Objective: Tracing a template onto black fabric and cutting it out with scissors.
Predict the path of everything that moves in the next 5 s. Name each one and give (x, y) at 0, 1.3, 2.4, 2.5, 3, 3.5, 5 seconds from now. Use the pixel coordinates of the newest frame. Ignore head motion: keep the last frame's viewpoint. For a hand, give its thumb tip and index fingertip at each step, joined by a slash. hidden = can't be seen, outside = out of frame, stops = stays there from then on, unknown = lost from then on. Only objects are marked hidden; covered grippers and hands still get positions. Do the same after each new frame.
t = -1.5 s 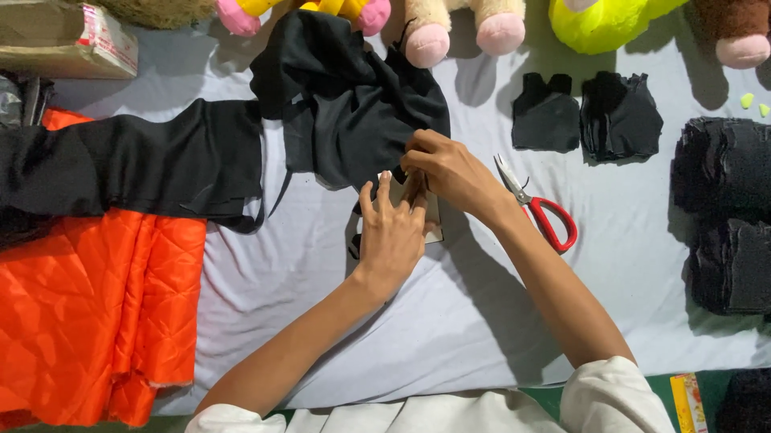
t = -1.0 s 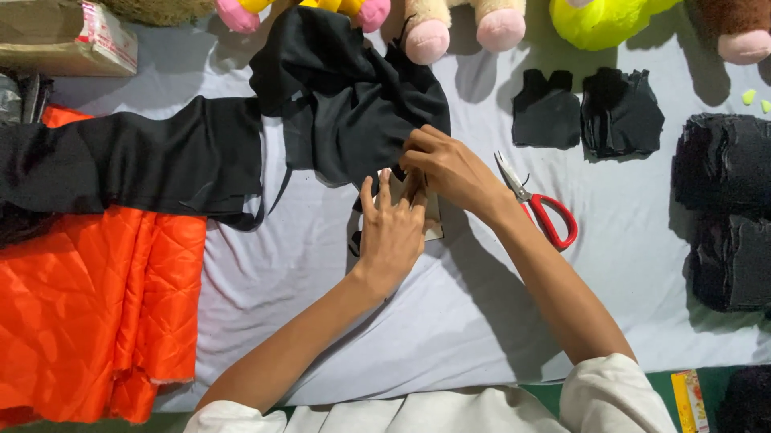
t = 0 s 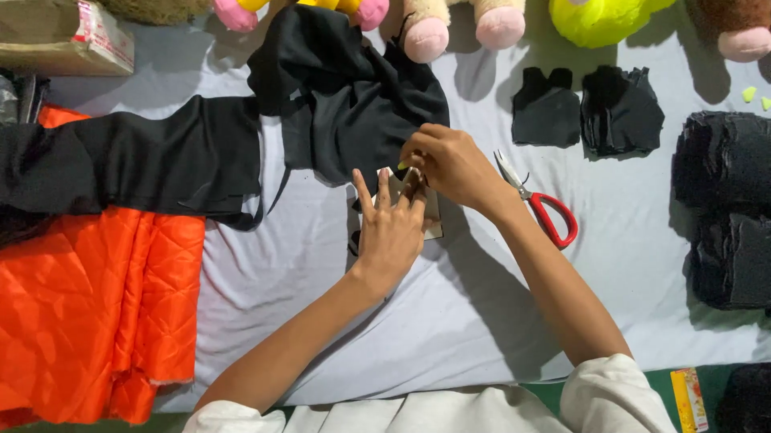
left hand: (427, 223)/(421, 195) (416, 221)/(407, 222) (404, 224)/(406, 231) (407, 225)/(409, 232) (400, 232)/(408, 236) (399, 234)/(408, 240) (403, 233)/(408, 244)
right hand: (411, 157)/(408, 164) (402, 167)/(402, 173) (396, 157)/(396, 159) (394, 156)/(396, 159) (386, 156)/(388, 167) (388, 155)/(388, 169) (381, 161)/(382, 171)

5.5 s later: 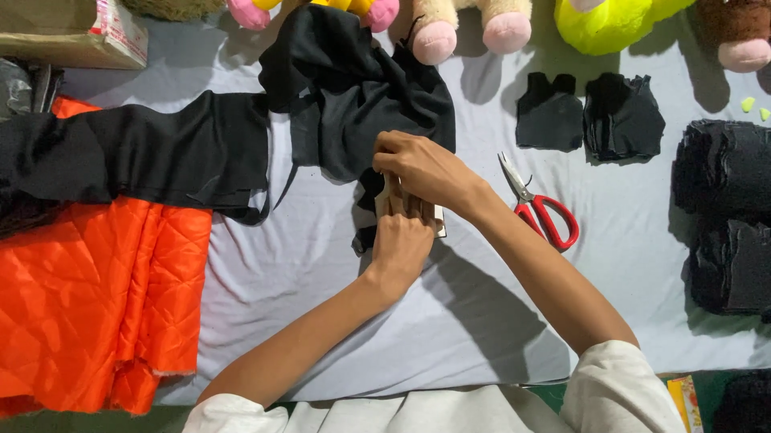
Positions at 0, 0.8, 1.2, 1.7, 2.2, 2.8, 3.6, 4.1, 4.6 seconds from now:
yellow tailor's chalk: hidden hidden hidden hidden hidden hidden hidden (416, 158) (443, 210)
left hand: (404, 241)/(412, 252) (410, 238)/(411, 244) (419, 235)/(412, 235) (419, 239)/(413, 244) (411, 240)/(411, 253) (407, 237)/(412, 253) (402, 236)/(408, 253) (419, 223)/(427, 201) (433, 220)/(426, 179)
right hand: (392, 159)/(385, 174) (384, 173)/(387, 188) (369, 187)/(383, 193) (385, 177)/(386, 191) (395, 170)/(392, 186) (390, 175)/(390, 190) (394, 145)/(389, 162) (429, 154)/(421, 155) (453, 213)/(451, 213)

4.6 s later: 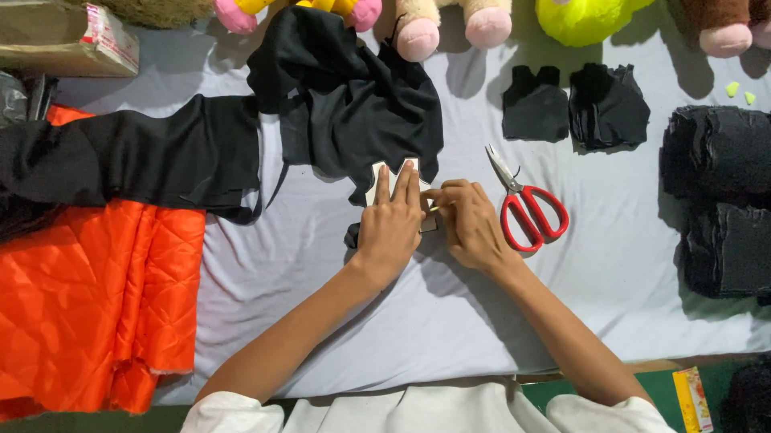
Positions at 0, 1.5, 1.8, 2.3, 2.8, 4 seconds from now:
yellow tailor's chalk: (430, 202) (413, 203) (411, 203) (389, 201) (368, 200) hidden
left hand: (423, 213)/(413, 173) (395, 233)/(388, 190) (390, 231)/(383, 192) (371, 227)/(378, 190) stops
right hand: (440, 204)/(438, 204) (424, 201)/(416, 201) (424, 201)/(415, 200) (377, 193)/(375, 196) (371, 201)/(371, 193) (379, 202)/(377, 203)

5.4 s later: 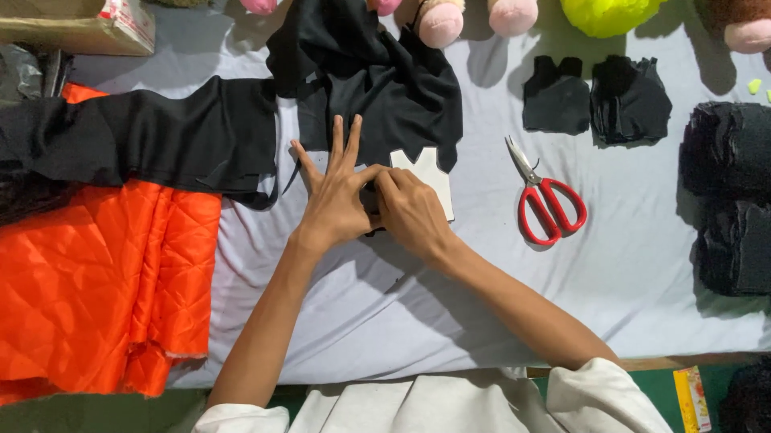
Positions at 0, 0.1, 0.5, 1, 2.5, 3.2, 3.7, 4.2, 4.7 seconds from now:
yellow tailor's chalk: hidden hidden (408, 183) (408, 192) hidden hidden hidden (390, 219) (395, 223)
left hand: (362, 210)/(390, 180) (363, 210)/(394, 179) (399, 222)/(398, 178) (400, 206)/(399, 178) (380, 222)/(398, 179) (394, 195)/(399, 180) stops
right hand: (383, 190)/(383, 193) (384, 196)/(385, 201) (412, 187)/(410, 182) (414, 195)/(410, 192) (393, 218)/(392, 219) (391, 213)/(390, 217) (393, 216)/(390, 221) (395, 218)/(393, 220) (404, 226)/(399, 227)

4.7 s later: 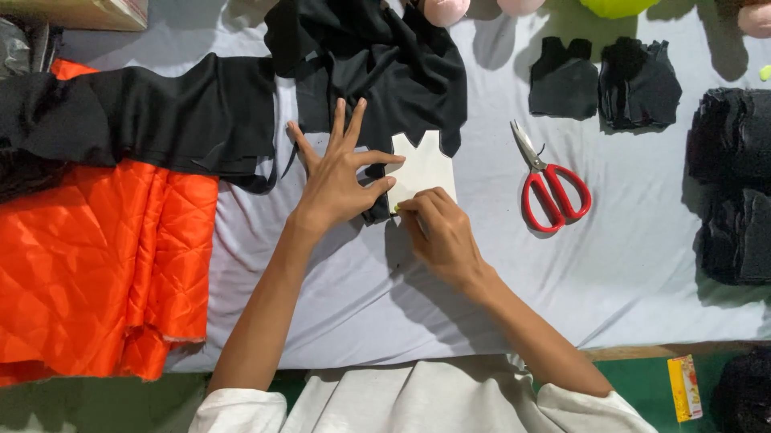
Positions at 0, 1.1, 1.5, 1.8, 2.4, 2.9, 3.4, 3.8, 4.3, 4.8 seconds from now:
yellow tailor's chalk: (398, 208) hidden hidden hidden hidden hidden hidden hidden (454, 182) (474, 170)
left hand: (396, 179)/(401, 164) (402, 195)/(401, 163) (401, 201)/(400, 163) (402, 203)/(400, 163) stops
right hand: (406, 211)/(401, 212) (407, 212)/(404, 214) (400, 210)/(395, 213) (415, 210)/(407, 217) (429, 212)/(409, 216) (425, 210)/(407, 217) (424, 211)/(403, 215) (428, 207)/(408, 214) (471, 184)/(460, 185) (437, 181)/(462, 154)

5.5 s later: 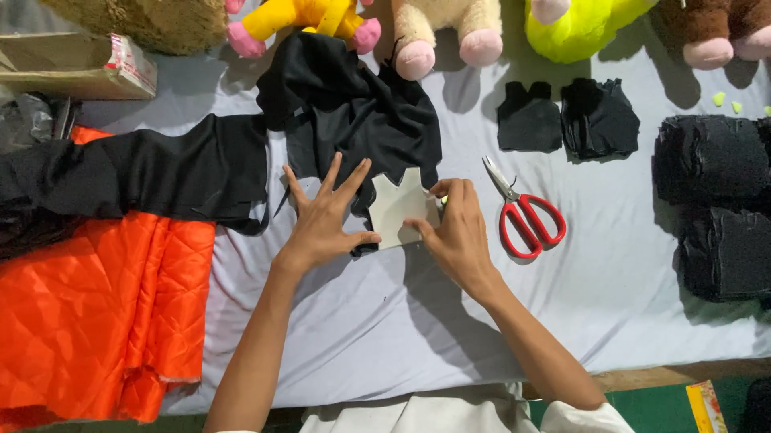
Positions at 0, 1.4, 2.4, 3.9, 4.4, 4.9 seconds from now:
white vest-shaped template: (402, 210) (470, 88) (471, 81) stops
yellow tailor's chalk: (443, 200) (443, 200) (469, 151) (474, 119) stops
left hand: (389, 243)/(371, 162) (386, 252)/(371, 163) (361, 195)/(354, 200) (396, 177)/(406, 176) (397, 177)/(391, 166) (405, 187)/(397, 189)
right hand: (409, 219)/(437, 191) (444, 121)/(453, 103) (463, 155)/(463, 138) (435, 185)/(449, 161) (522, 218)/(533, 202) (529, 216)/(537, 184)

